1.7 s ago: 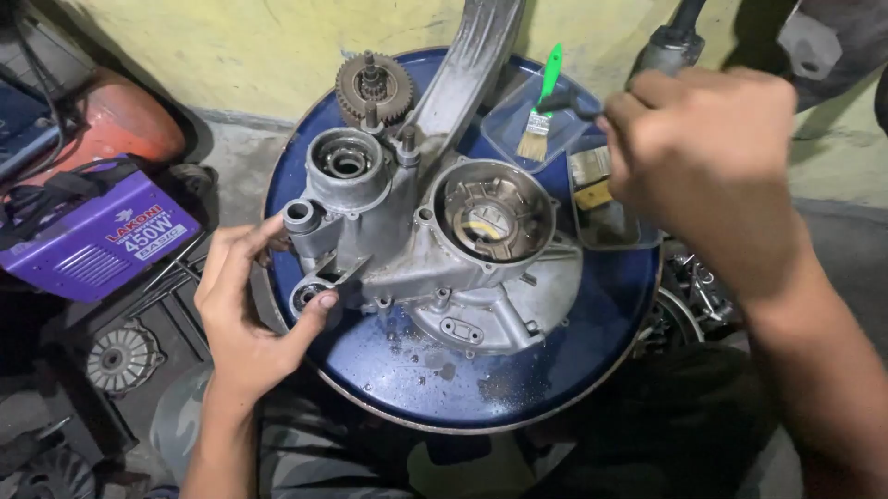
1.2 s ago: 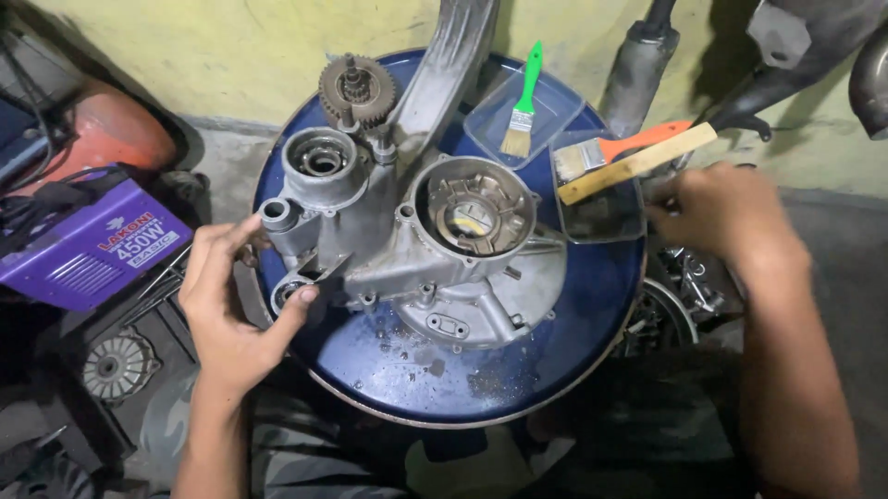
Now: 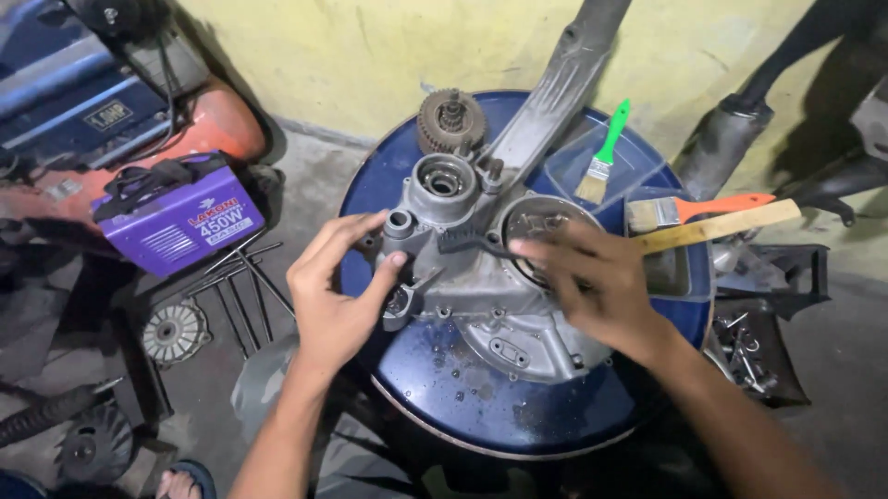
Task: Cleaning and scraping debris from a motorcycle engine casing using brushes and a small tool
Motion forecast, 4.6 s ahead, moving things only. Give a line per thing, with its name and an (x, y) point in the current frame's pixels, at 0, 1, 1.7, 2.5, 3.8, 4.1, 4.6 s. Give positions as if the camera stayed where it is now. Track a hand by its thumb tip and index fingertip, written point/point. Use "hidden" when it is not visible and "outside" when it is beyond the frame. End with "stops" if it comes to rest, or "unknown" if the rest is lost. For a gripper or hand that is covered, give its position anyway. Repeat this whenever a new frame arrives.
small black wire brush: (505, 252) (506, 289) (470, 308) (460, 285) (428, 311) (408, 316) (433, 279)
left hand: (402, 250)/(387, 216) (398, 256)/(385, 219) (410, 267)/(385, 215) (394, 316)/(383, 217) (378, 319)/(370, 256) (391, 327)/(379, 276) (402, 328)/(377, 295)
right hand: (549, 262)/(517, 255) (544, 296)/(517, 291) (504, 316)/(466, 304) (490, 283)/(480, 257) (515, 329)/(438, 310) (476, 332)/(416, 314) (510, 299)/(438, 280)

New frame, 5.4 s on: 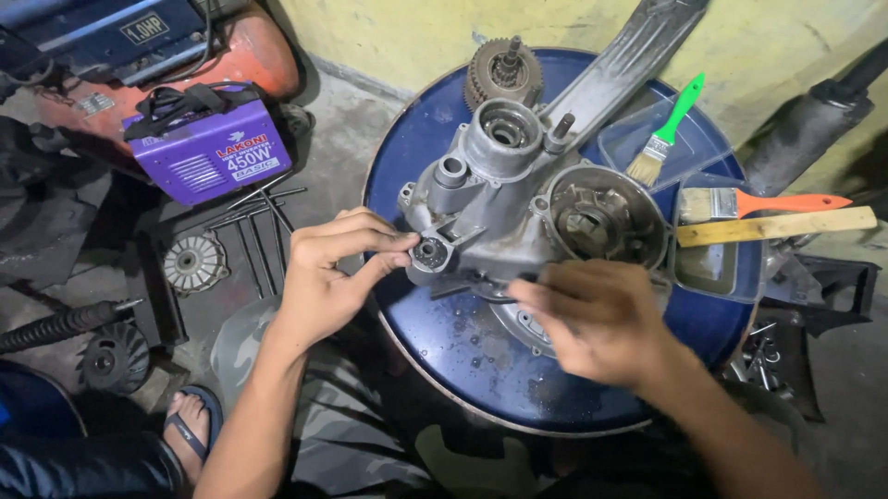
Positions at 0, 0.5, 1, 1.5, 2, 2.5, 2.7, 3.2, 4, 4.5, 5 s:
small black wire brush: (497, 297) (442, 320) (430, 320) (435, 299) (426, 315) (409, 345) (413, 336) (416, 327) (515, 270) (496, 271) (493, 264)
left hand: (412, 253)/(415, 252) (373, 249)/(413, 241) (377, 252)/(413, 241) (362, 251)/(409, 233) (341, 237)/(397, 229) (333, 236)/(395, 227) (352, 244)/(395, 229) (404, 281)/(410, 248) (423, 294)/(415, 240) (413, 247)/(420, 240) (418, 253)/(422, 232)
right hand: (530, 297)/(503, 291) (490, 345)/(453, 322) (482, 343)/(437, 317) (501, 340)/(444, 296) (469, 347)/(430, 308) (416, 366)/(404, 384) (420, 345)/(427, 387) (423, 328)/(436, 372) (515, 282)/(503, 307) (533, 267)/(501, 265) (548, 258)/(518, 262)

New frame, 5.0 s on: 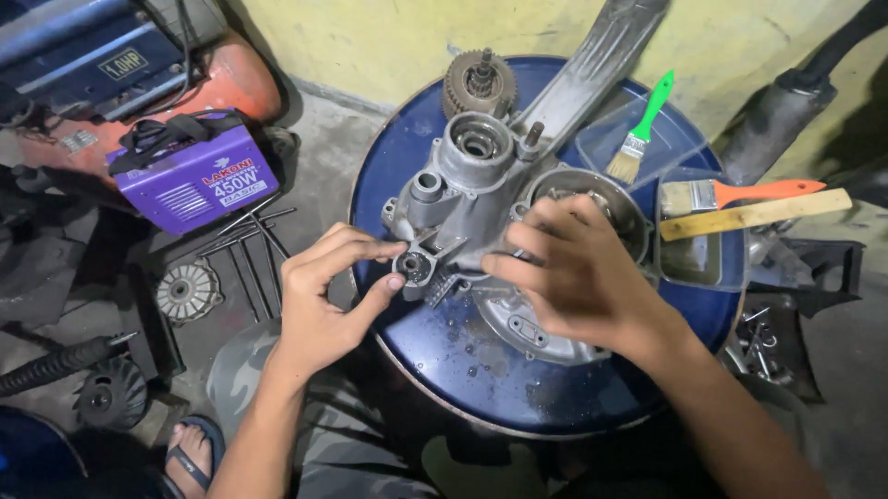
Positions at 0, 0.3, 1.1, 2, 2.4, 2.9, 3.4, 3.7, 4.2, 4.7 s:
small black wire brush: (479, 276) (477, 278) (503, 260) (474, 262) (461, 267) (519, 234) (609, 229) (721, 212) (754, 257) (739, 258)
left hand: (402, 270)/(405, 249) (410, 279)/(406, 252) (422, 284)/(412, 252) (430, 292)/(389, 272) (429, 290)/(386, 274) (424, 289)/(394, 270) (417, 271)/(412, 255) (417, 269)/(413, 259) (414, 266)/(412, 262) (410, 258)/(407, 268)
right hand: (532, 266)/(503, 272) (531, 269)/(497, 275) (536, 256)/(516, 261) (498, 273)/(481, 253) (482, 278)/(471, 257) (543, 237)/(537, 238) (641, 252)/(621, 237) (735, 235)/(718, 203) (774, 266)/(753, 254) (748, 266)/(734, 258)

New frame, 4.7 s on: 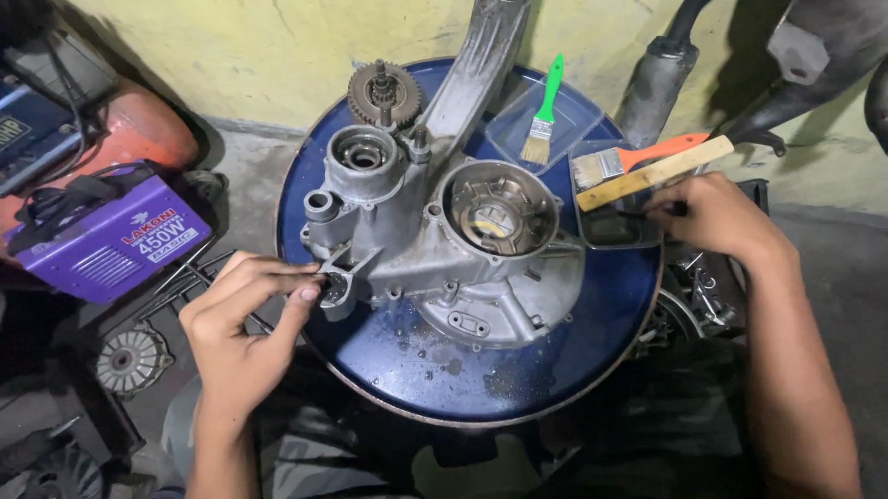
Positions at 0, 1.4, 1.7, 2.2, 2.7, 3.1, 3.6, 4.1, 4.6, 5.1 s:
small black wire brush: (647, 212) (520, 253) (526, 230) (502, 247) (557, 245) (581, 241) (584, 241) (588, 236) (589, 238) (576, 242)
right hand: (655, 217)/(643, 213) (548, 251)/(522, 249) (541, 237)/(524, 219) (534, 251)/(499, 235) (573, 241)/(553, 243) (596, 242)/(582, 233) (595, 246)/(584, 232) (605, 240)/(592, 224) (602, 240)/(591, 228) (586, 249)/(571, 235)

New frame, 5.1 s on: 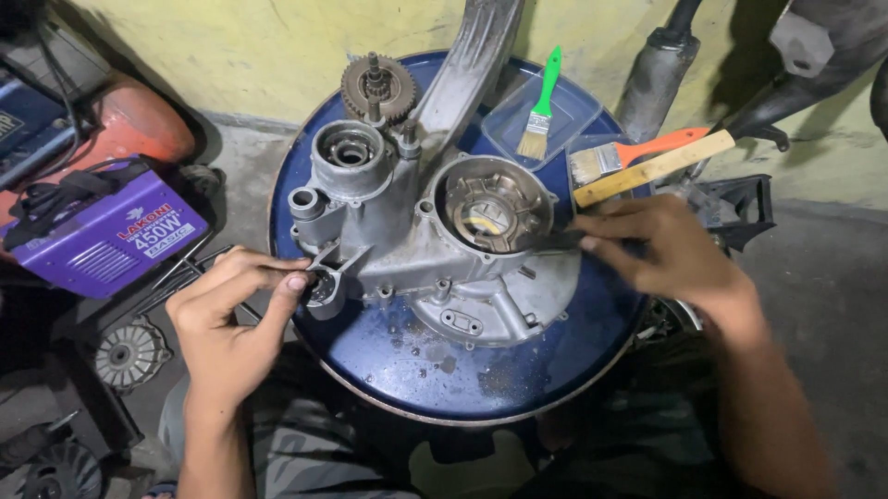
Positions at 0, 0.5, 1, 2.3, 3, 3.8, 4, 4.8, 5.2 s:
small black wire brush: (572, 238) (566, 241) (556, 243) (577, 235) (540, 256) (563, 181) (548, 157) (655, 190) (641, 223)
right hand: (582, 245)/(567, 231) (575, 248)/(560, 230) (565, 251)/(550, 238) (585, 242)/(579, 234) (551, 265)/(540, 248) (578, 191)/(574, 176) (556, 158)/(543, 148) (663, 195)/(639, 170) (647, 228)/(618, 215)

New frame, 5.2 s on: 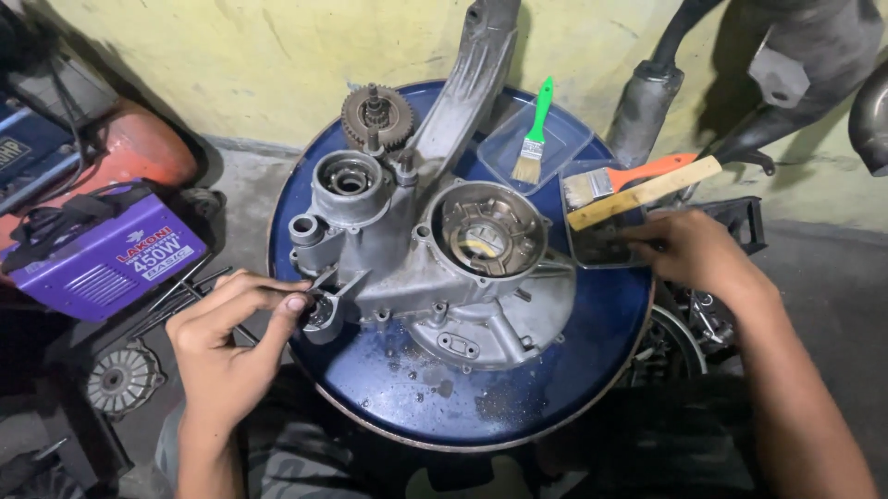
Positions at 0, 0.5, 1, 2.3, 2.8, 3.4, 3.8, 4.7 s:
small black wire brush: (635, 244) (598, 189) (559, 171) (500, 173) (537, 189) (507, 179) (502, 186) (475, 188)
left hand: (302, 289)/(300, 313) (301, 284)/(301, 310) (302, 278)/(299, 311) (305, 275)/(288, 312) (301, 278)/(287, 311) (303, 284)/(292, 317) (304, 282)/(295, 310) (303, 268)/(286, 264)
right hand: (641, 249)/(613, 236) (583, 196)/(580, 186) (576, 168)/(556, 173) (520, 176)/(519, 179) (565, 180)/(572, 186) (535, 190)/(543, 199) (517, 188)/(530, 203) (502, 193)/(481, 183)

